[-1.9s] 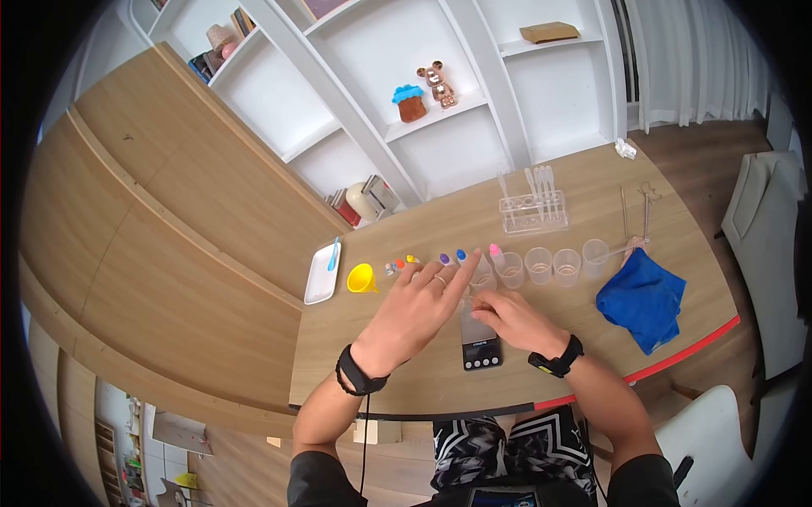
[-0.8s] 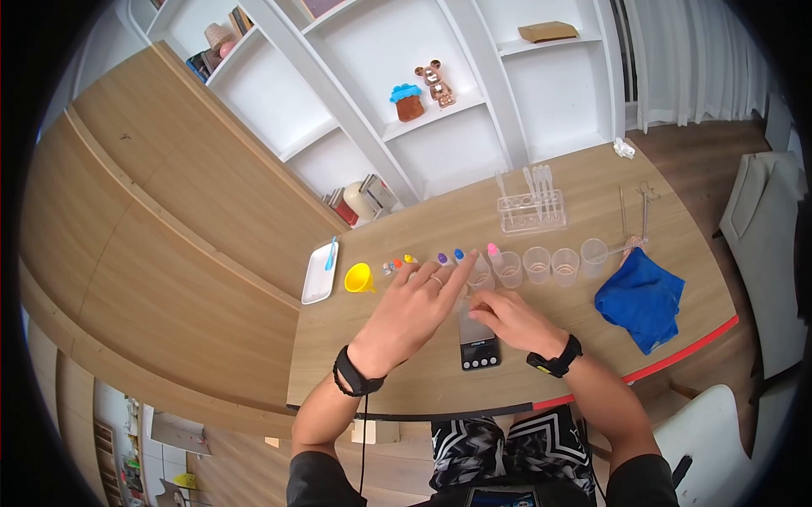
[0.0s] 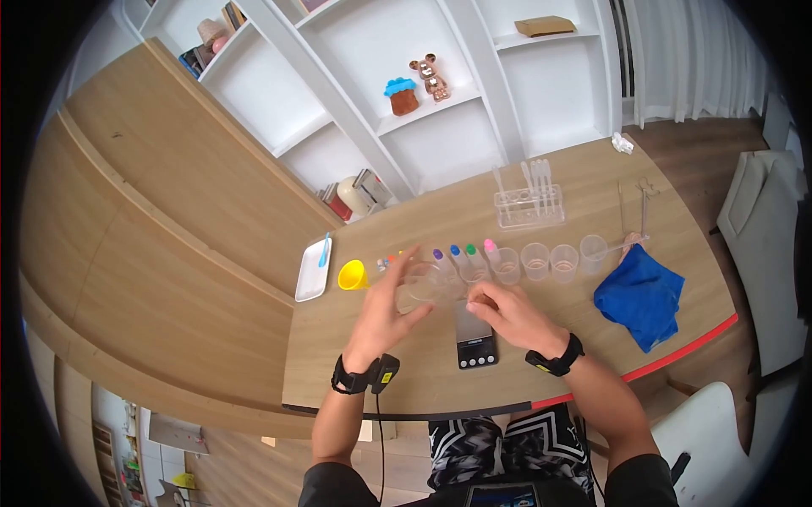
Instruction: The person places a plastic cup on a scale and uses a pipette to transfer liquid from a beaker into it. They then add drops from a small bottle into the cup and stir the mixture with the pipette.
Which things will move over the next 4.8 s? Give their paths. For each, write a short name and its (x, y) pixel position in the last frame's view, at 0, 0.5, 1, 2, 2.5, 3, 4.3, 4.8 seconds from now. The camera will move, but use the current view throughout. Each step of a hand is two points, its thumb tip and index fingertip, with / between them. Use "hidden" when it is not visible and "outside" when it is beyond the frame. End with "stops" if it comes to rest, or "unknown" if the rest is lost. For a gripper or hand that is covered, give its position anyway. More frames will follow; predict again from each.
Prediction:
small dropper bottle with purple collar: (441, 264) (441, 264) (441, 264) (437, 264) (440, 261) (442, 317) (448, 318) (458, 311)
purple bottle cap: (438, 253) (438, 253) (438, 253) (430, 257) (427, 280) (423, 310) hidden (510, 330)
left hand: (430, 306)/(420, 246) (421, 296)/(404, 264) (415, 307)/(403, 273) (425, 335)/(422, 336) (414, 322)/(415, 314) (430, 328)/(444, 313) (433, 328)/(444, 316) (435, 326)/(446, 310)
right hand: (471, 306)/(476, 304) (475, 299)/(478, 297) (483, 293)/(488, 290) (424, 253)/(418, 243) (415, 257)/(423, 250) (417, 316)/(412, 306) (468, 264)/(450, 252) (515, 334)/(508, 328)

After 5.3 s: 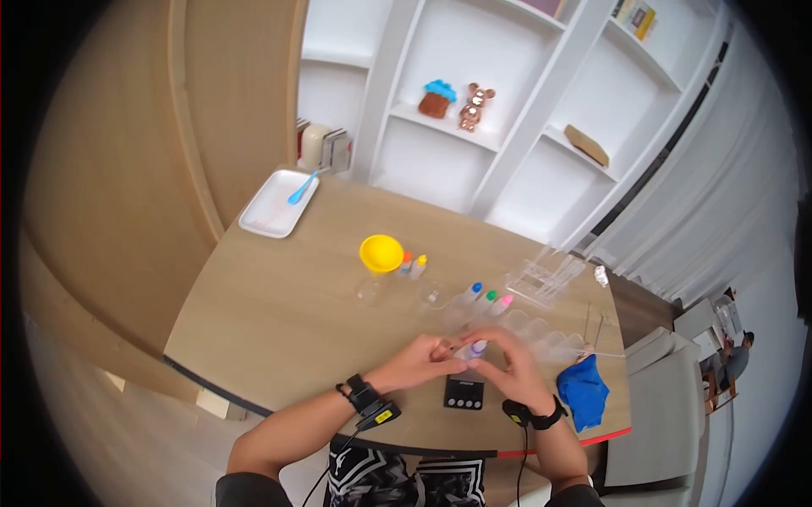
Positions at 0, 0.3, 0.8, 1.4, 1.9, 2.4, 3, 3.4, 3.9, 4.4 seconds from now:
small dropper bottle with purple collar: (471, 351) (508, 345) (499, 354) (499, 353) (502, 350) (479, 364) (473, 359) (470, 353) (463, 350) (457, 355)
purple bottle cap: (505, 384) (499, 384) (499, 384) (499, 384) (499, 384) (503, 383) (507, 383) (503, 345) (483, 340) (481, 348)
left hand: (465, 366)/(473, 352) (460, 351)/(456, 372) (465, 363)/(440, 384) (464, 362)/(440, 384) (462, 358)/(441, 380) (467, 370)/(469, 360) (467, 363)/(465, 357) (463, 357)/(461, 352) (457, 351)/(465, 348) (460, 351)/(460, 350)
right hand: (471, 365)/(470, 341) (501, 359)/(500, 338) (507, 367)/(500, 341) (508, 364)/(502, 343) (501, 361)/(503, 343) (483, 377)/(484, 353) (510, 388)/(506, 377) (506, 352)/(502, 339) (482, 346)/(488, 336) (485, 346)/(495, 335)

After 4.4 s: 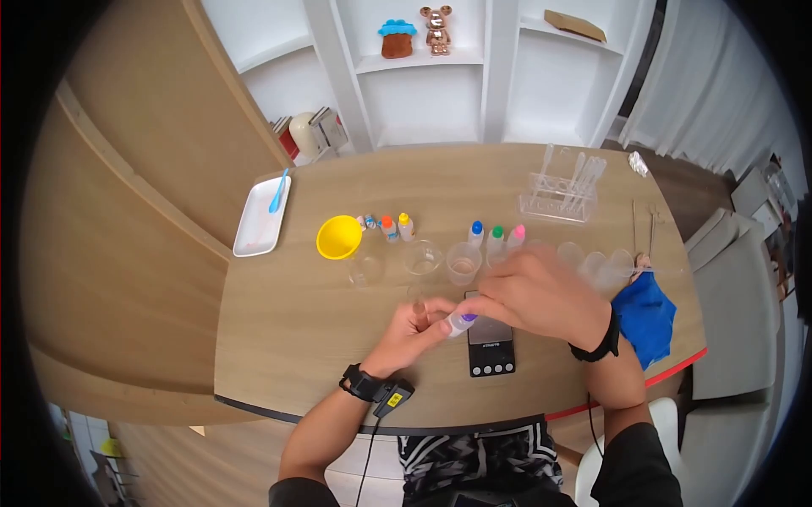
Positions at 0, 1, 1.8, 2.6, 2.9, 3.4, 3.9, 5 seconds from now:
small dropper bottle with purple collar: (457, 323) (447, 324) (458, 234) stops
purple bottle cap: (468, 317) (452, 310) hidden (458, 226) stops
long clear stirring rod: (655, 271) (655, 271) (655, 271) (655, 271) (655, 271) (644, 274) (647, 273) (681, 238)
left hand: (452, 321)/(462, 314) (444, 321)/(450, 303) (424, 308)/(454, 323) (426, 309)/(452, 328) stops
right hand: (474, 313)/(489, 293) (459, 324)/(482, 306) (468, 225)/(466, 227) (705, 260)/(699, 279) (673, 285)/(669, 284) (660, 274)/(653, 270) (654, 274)/(652, 268) (686, 234)/(678, 239)

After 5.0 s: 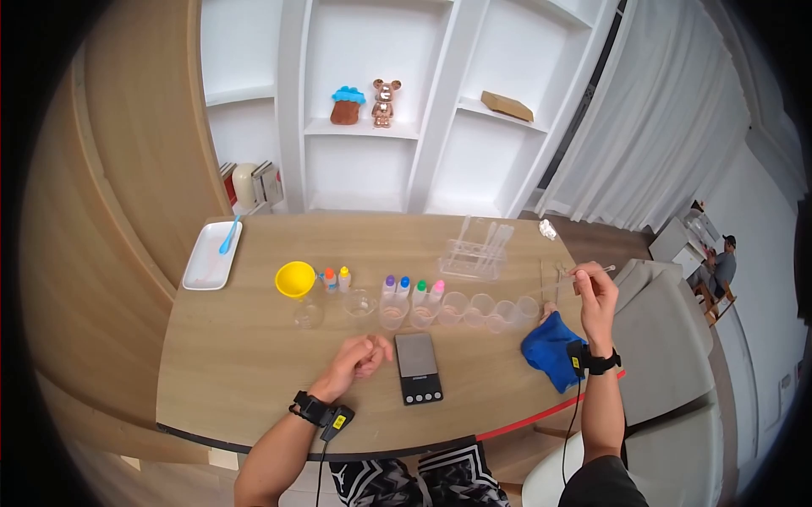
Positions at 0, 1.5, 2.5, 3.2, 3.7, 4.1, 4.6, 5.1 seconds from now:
long clear stirring rod: (574, 278) (409, 349) (407, 348) (407, 346) (405, 346) (405, 346) (419, 338) (506, 282)
left hand: (372, 340)/(387, 360) (390, 363)/(393, 386) (392, 358)/(394, 384) (388, 355)/(391, 381) stops
right hand: (577, 274)/(571, 278) (419, 346)/(420, 342) (414, 347)/(416, 343) (412, 343)/(415, 341) (410, 344)/(414, 343) (413, 341)/(418, 340) (433, 331)/(431, 325) (578, 250)/(568, 251)

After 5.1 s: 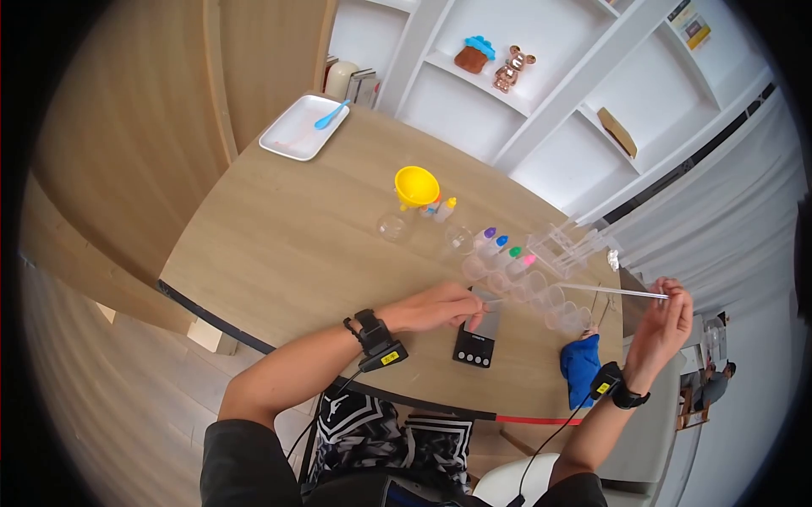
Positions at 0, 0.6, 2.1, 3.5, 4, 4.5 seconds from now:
long clear stirring rod: (609, 290) hidden (625, 328) (585, 305) stops
clear test tube: (492, 304) (489, 303) (481, 288) (494, 301) (504, 303) (510, 304)
left hand: (481, 306)/(464, 331) (486, 299)/(469, 326) (478, 287)/(465, 296) (488, 298)/(484, 290) (494, 302)/(494, 289) (502, 301)/(501, 289)
right hand: (679, 295)/(671, 292) (600, 320)/(606, 309) (678, 314)/(658, 310) (627, 290)/(614, 298) stops

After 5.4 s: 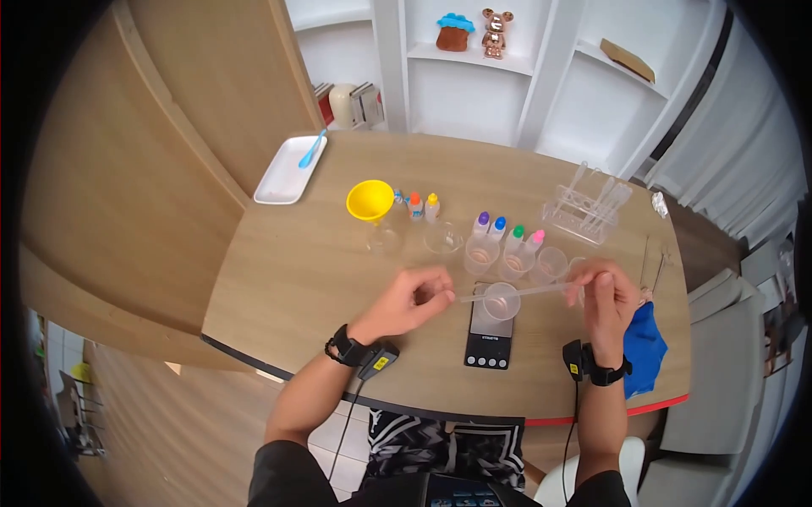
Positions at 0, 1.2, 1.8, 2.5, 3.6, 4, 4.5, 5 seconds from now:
clear test tube: (467, 298) (449, 283) stops
left hand: (448, 296)/(443, 297) (439, 288)/(439, 299) stops
right hand: (608, 271)/(583, 281) (527, 351)/(520, 333) (480, 385)/(469, 359) (493, 390)/(483, 361) (507, 395)/(493, 366) (514, 396)/(503, 364) (515, 396)/(501, 362) (497, 339)/(485, 298)

